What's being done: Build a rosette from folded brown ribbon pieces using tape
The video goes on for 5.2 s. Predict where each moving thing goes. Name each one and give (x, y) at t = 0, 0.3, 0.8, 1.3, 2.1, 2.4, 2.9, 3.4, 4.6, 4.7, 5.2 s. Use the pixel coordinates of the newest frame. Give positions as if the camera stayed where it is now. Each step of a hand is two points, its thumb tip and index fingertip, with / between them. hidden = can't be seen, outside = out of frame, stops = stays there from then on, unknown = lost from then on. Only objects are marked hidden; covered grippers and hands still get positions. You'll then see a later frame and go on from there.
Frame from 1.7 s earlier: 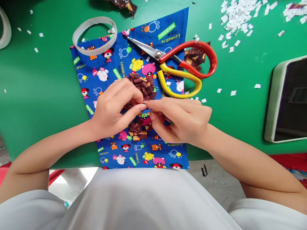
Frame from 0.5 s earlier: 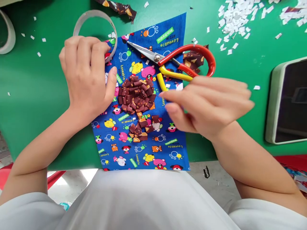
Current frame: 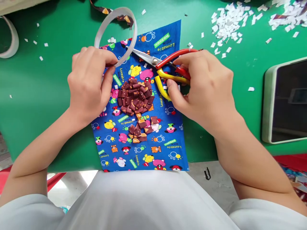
white tape roll: (116, 37) (118, 37) (116, 36) (112, 34) (111, 36) (112, 36) (115, 36) (116, 36) (110, 33) (101, 21) (100, 42)
scissors with red and yellow handles: (161, 65) (175, 54) (170, 76) (167, 81) (160, 83) (157, 85) (157, 84) (157, 85) (159, 85) (163, 81) (168, 70)
small white tape piece: hidden hidden hidden hidden hidden hidden hidden hidden (116, 69) (110, 60) (115, 65)
left hand: (113, 75)/(119, 67) (127, 85)/(121, 52) (118, 76)/(118, 67) (118, 78)/(118, 60) (120, 79)/(115, 68) (120, 82)/(116, 66) (120, 79)/(115, 64) (119, 80)/(117, 66) (114, 80)/(115, 73) (105, 71)/(104, 61) (107, 67)/(107, 65)
right hand: (169, 81)/(165, 67) (178, 77)/(181, 65) (168, 88)/(173, 80) (165, 91)/(171, 79) (160, 90)/(166, 78) (156, 92)/(162, 79) (158, 90)/(161, 80) (160, 89)/(162, 81) (160, 89)/(165, 84) (166, 86)/(169, 82) (169, 81)/(176, 75)

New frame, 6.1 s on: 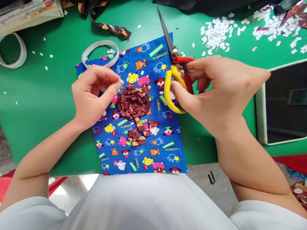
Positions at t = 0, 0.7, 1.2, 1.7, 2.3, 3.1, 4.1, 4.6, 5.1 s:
scissors with red and yellow handles: (176, 61) (163, 75) stops
brown patterned ribbon piece: hidden (186, 64) (185, 65) (167, 94) (148, 125) (146, 119) (143, 117) (145, 122) (146, 123)
small white tape piece: (121, 81) (121, 84) (122, 84) hidden hidden (145, 119) (142, 113) (144, 119) hidden
left hand: (123, 86)/(117, 81) (122, 85)/(118, 85) (122, 85)/(118, 85) (141, 113)/(142, 112) (149, 132)/(143, 131) (146, 122)/(138, 117) (146, 117)/(132, 116) (146, 120)/(142, 118) (146, 124)/(143, 128)
right hand: (171, 83)/(182, 78) (185, 66)/(192, 68) (183, 70)/(197, 71) (168, 105)/(178, 110) (146, 130)/(149, 127) (149, 115)/(147, 120) (146, 118)/(147, 127) (147, 122)/(153, 131) (147, 123)/(151, 129)

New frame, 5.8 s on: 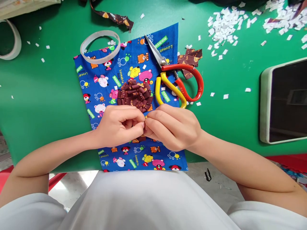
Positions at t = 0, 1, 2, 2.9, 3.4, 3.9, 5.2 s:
left hand: (139, 123)/(140, 130) (139, 123)/(138, 129) (144, 118)/(138, 119) (147, 122)/(143, 128) (145, 121)/(143, 127) (144, 119)/(141, 126) (140, 121)/(137, 128)
right hand: (143, 123)/(151, 130) (144, 121)/(148, 128) (152, 116)/(151, 127) (150, 119)/(152, 130) (149, 120)/(151, 129) (148, 118)/(150, 128) (146, 120)/(149, 129)

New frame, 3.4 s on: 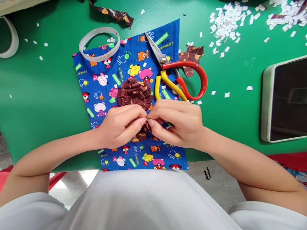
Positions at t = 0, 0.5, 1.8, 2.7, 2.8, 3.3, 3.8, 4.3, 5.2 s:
small white tape piece: hidden hidden hidden (147, 118) (144, 119) (145, 117) (148, 115) (151, 105) hidden
left hand: (145, 120)/(143, 126) (144, 118)/(141, 125) (140, 120)/(137, 127) (139, 119)/(136, 128) (139, 119)/(137, 128) (141, 117)/(139, 124) (142, 115)/(143, 121) (145, 117)/(138, 123) (144, 117)/(138, 122)
right hand: (149, 119)/(152, 128) (148, 117)/(150, 127) (146, 119)/(149, 128) (153, 123)/(154, 129) (150, 123)/(148, 129) (150, 118)/(146, 125) (153, 118)/(150, 128) (156, 108)/(148, 114) (216, 41)/(207, 27)

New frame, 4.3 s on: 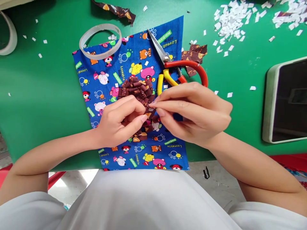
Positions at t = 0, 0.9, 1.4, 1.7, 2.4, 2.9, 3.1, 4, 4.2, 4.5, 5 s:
left hand: (146, 117)/(139, 123) (146, 116)/(139, 122) (147, 116)/(142, 120) (144, 115)/(148, 114) (150, 124)/(152, 123) (152, 119)/(149, 120) (155, 121)/(145, 119) (154, 119)/(143, 121) (150, 116)/(144, 119) (148, 116)/(147, 120) (147, 116)/(141, 124)
right hand: (158, 108)/(150, 114) (220, 39)/(211, 24) (149, 117)/(150, 115) (157, 107)/(158, 115) (157, 107)/(158, 115) (154, 110)/(153, 115) (155, 112)/(152, 116) (150, 121)/(151, 123) (153, 115)/(153, 123) (153, 115)/(155, 124) (149, 125)/(150, 121)

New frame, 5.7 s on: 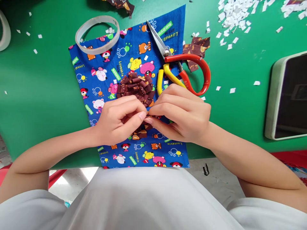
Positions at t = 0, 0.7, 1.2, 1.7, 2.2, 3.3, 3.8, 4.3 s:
right hand: (142, 127)/(147, 118) (142, 127)/(148, 119) (144, 128)/(150, 121) (148, 118)/(150, 121) (146, 119)/(150, 120) (145, 120)/(152, 120) stops

